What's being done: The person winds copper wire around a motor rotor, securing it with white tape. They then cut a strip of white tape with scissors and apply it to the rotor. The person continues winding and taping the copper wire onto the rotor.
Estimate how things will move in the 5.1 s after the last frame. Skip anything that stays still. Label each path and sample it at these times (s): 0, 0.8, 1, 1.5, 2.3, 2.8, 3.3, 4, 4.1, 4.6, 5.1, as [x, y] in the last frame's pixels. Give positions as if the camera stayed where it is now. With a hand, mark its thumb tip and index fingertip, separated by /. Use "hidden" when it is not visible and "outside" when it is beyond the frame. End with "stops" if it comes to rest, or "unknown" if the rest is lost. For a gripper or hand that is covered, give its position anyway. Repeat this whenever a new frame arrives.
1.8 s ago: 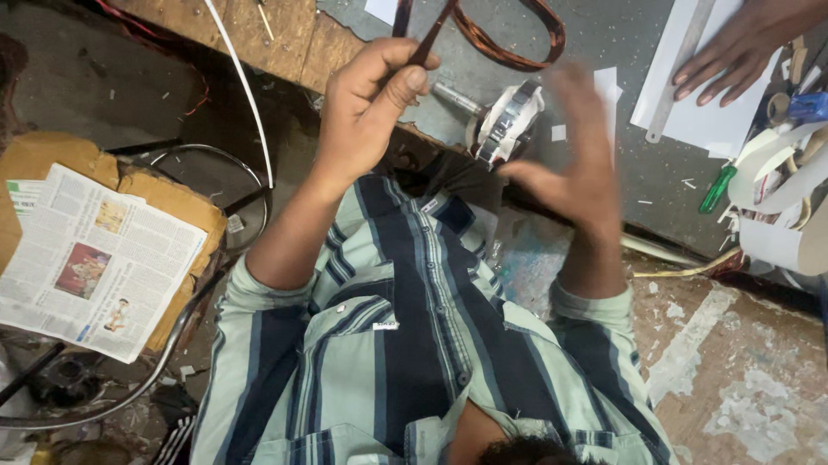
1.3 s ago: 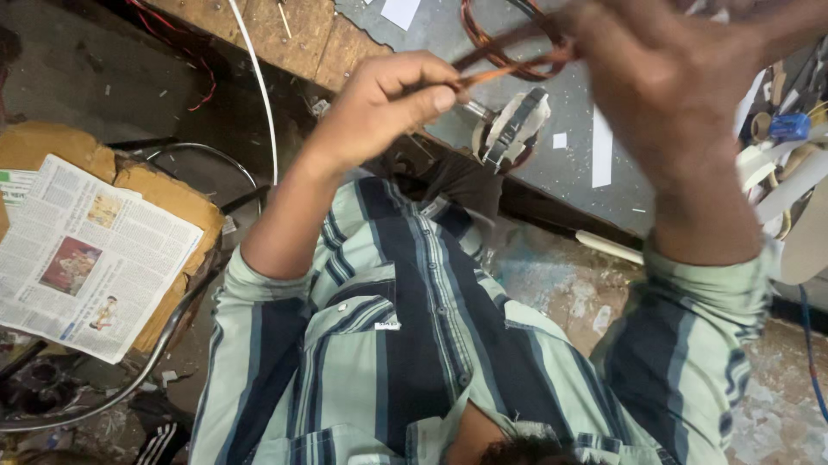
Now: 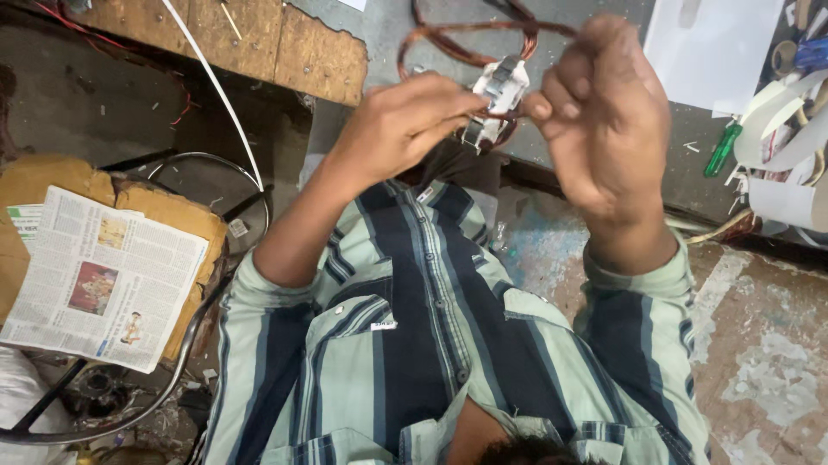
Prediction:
copper wire coil: [492, 71] [505, 111] [500, 109] [506, 107] [503, 109] [517, 138] [503, 123] [502, 136] [503, 135] [475, 123] [471, 132]
left hand: [462, 126]/[480, 100] [446, 143]/[453, 126] [444, 130]/[453, 119] [449, 129]/[448, 118] [457, 86]/[481, 49] [476, 97]/[500, 76] [468, 95]/[465, 86] [464, 131]/[489, 80] [443, 134]/[476, 82] [570, 182]/[588, 122] [563, 175]/[572, 109]
right hand: [634, 40]/[589, 51] [501, 146]/[500, 140] [487, 159]/[492, 145] [497, 146]/[505, 144] [509, 133]/[526, 95] [561, 129]/[542, 110] [519, 120]/[520, 106] [509, 152]/[512, 115] [519, 158]/[516, 122] [576, 150]/[560, 148] [605, 159]/[575, 106]

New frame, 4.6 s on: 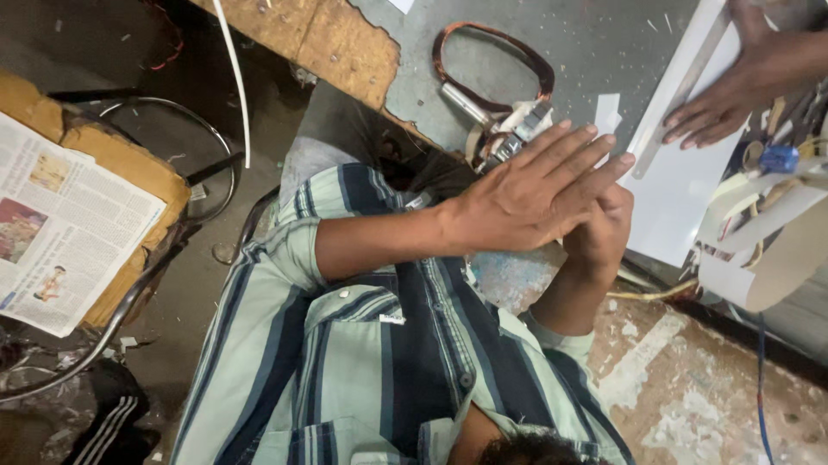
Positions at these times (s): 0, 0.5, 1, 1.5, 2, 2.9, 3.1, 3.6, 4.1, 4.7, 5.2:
copper wire coil: [494, 145] [487, 152] [535, 183] [537, 183] [539, 177] [535, 175] [523, 170] [496, 157] [533, 182] [533, 172] [531, 174]
left hand: [584, 214]/[617, 163] [585, 205]/[609, 148] [513, 148]/[530, 121] [503, 148]/[511, 121] [502, 144]/[508, 129] [485, 115]/[481, 108] [543, 159]/[568, 132] [587, 193]/[619, 140] [511, 124]/[535, 102] [447, 104]/[494, 87] [458, 145]/[489, 106]
right hand: [582, 188]/[566, 183] [606, 200]/[585, 149] [610, 207]/[582, 188] [593, 195]/[587, 180] [580, 182]/[579, 165] [560, 188]/[565, 173] [560, 191]/[563, 177] [588, 192]/[578, 165] [577, 208]/[570, 200] [604, 217]/[582, 210] [607, 216]/[589, 210]

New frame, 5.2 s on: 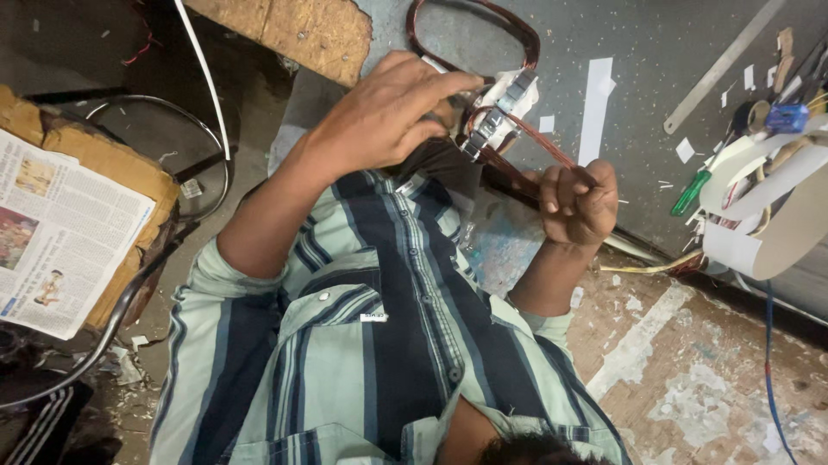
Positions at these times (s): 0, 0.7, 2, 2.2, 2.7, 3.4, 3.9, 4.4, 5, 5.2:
metal motor rotor with shaft and white insulation: [499, 112] [499, 112] [512, 112] [517, 109] [513, 112] [519, 110] [519, 108] [513, 112] [506, 110] [503, 107]
copper wire coil: [520, 152] [519, 155] [493, 163] [496, 165] [517, 133] [526, 139] [526, 139] [507, 129] [495, 127] [493, 129]
left hand: [441, 124]/[470, 80] [550, 170]/[569, 157] [457, 136]/[473, 138] [455, 146]/[485, 137] [475, 115]/[502, 92] [486, 117]/[516, 94] [488, 120]/[525, 101] [489, 116]/[504, 97] [488, 90]/[494, 81] [483, 81]/[507, 59]
right hand: [601, 195]/[582, 188] [538, 213]/[545, 172] [499, 150]/[509, 150] [500, 155]/[509, 153] [542, 145]/[543, 133] [552, 148]/[560, 141] [559, 153]/[557, 139] [520, 139]/[535, 124] [528, 126]/[523, 111] [529, 142]/[518, 120]

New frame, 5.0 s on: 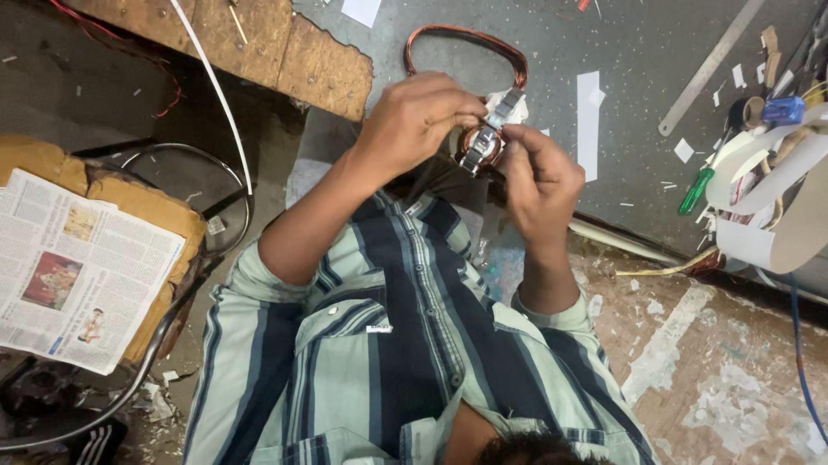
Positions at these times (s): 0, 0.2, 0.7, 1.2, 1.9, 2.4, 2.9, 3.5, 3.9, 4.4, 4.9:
metal motor rotor with shaft and white insulation: [492, 130] [488, 128] [508, 119] [503, 121] [502, 118] [486, 127] [481, 119] [486, 127] [486, 132] [493, 135] [495, 135]
copper wire coil: [483, 147] [480, 149] [506, 180] [522, 177] [534, 181] [516, 179] [513, 173] [485, 156] [477, 163] stops
left hand: [471, 114]/[475, 106] [463, 108]/[482, 86] [503, 159]/[536, 125] [519, 170]/[544, 150] [522, 158]/[541, 146] [505, 167]/[518, 154] [501, 160]/[514, 145] [493, 199]/[504, 189] [459, 192]/[465, 183] [446, 171]/[463, 156] [436, 168]/[463, 159]
right hand: [515, 143]/[508, 130] [519, 158]/[505, 139] [518, 161]/[510, 151] [524, 182]/[525, 168] [557, 179]/[557, 172] [528, 190]/[537, 177] [531, 194]/[546, 180] [507, 171]/[524, 152] [475, 172]/[484, 163] [481, 176]/[490, 176] [479, 179]/[488, 171]

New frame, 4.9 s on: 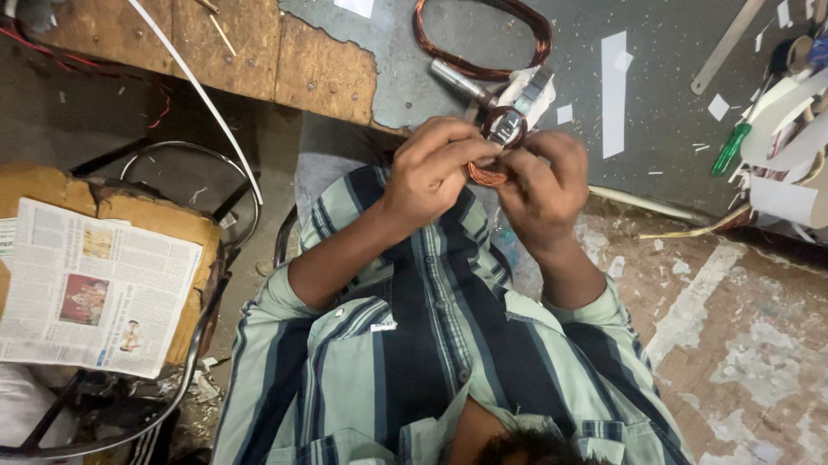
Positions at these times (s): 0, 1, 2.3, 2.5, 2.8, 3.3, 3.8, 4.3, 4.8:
copper wire coil: [495, 149] [500, 143] [506, 127] [506, 127] [506, 127] [506, 127] [506, 127] [507, 118] [501, 113]
small white square of insulation paper: [564, 114] [564, 114] [486, 184] [492, 188] [515, 199] [519, 195] [523, 193] [493, 173] [506, 154]
left hand: [456, 157]/[484, 146] [459, 137]/[475, 122] [478, 189]/[488, 168] [480, 194]/[486, 180] [503, 237]/[502, 209] [468, 426]/[494, 412] [465, 181]/[487, 165] [477, 136]/[486, 93] [480, 109]/[483, 93]
right hand: [502, 162]/[511, 156] [505, 166]/[518, 159] [497, 198]/[504, 179] [501, 193]/[506, 185] [524, 196]/[526, 192] [528, 200]/[531, 194] [525, 199]/[529, 193] [502, 186]/[507, 181] [505, 171]/[508, 165]

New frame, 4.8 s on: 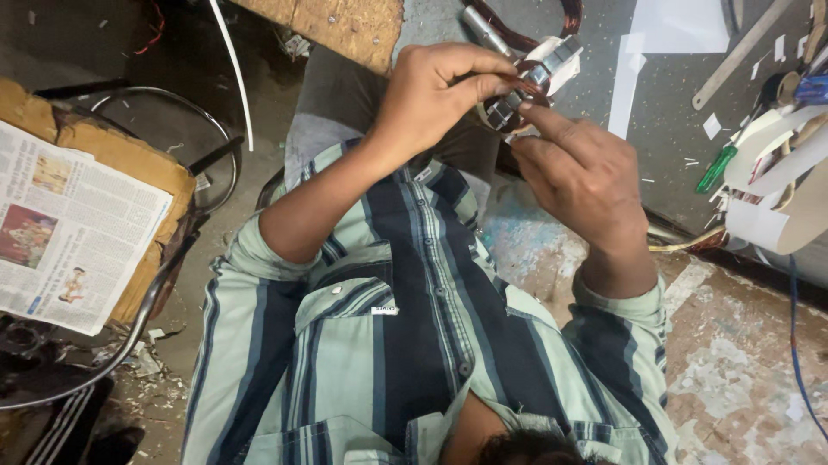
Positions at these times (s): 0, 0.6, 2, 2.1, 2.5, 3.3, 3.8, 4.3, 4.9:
metal motor rotor with shaft and white insulation: [532, 84] [529, 83] [532, 81] [533, 80] [539, 77] [539, 89] [536, 89] [545, 79] [548, 70]
copper wire coil: [527, 89] [524, 79] [521, 80] [523, 80] [524, 88] [532, 113] [530, 111] [537, 101] [542, 97]
left hand: [505, 81]/[512, 65] [509, 81]/[513, 62] [499, 98]/[507, 78] [502, 104]/[507, 80] [505, 110]/[507, 79] [500, 122]/[510, 108] [496, 119]/[504, 102] [525, 127]/[534, 105] [528, 123]/[535, 103]
right hand: [517, 151]/[524, 144] [523, 143]/[520, 134] [521, 113]/[532, 108] [518, 113]/[532, 108] [514, 125]/[573, 61] [532, 135]/[546, 87] [534, 125]/[544, 82] [537, 119]/[550, 107] [544, 119]/[556, 99]

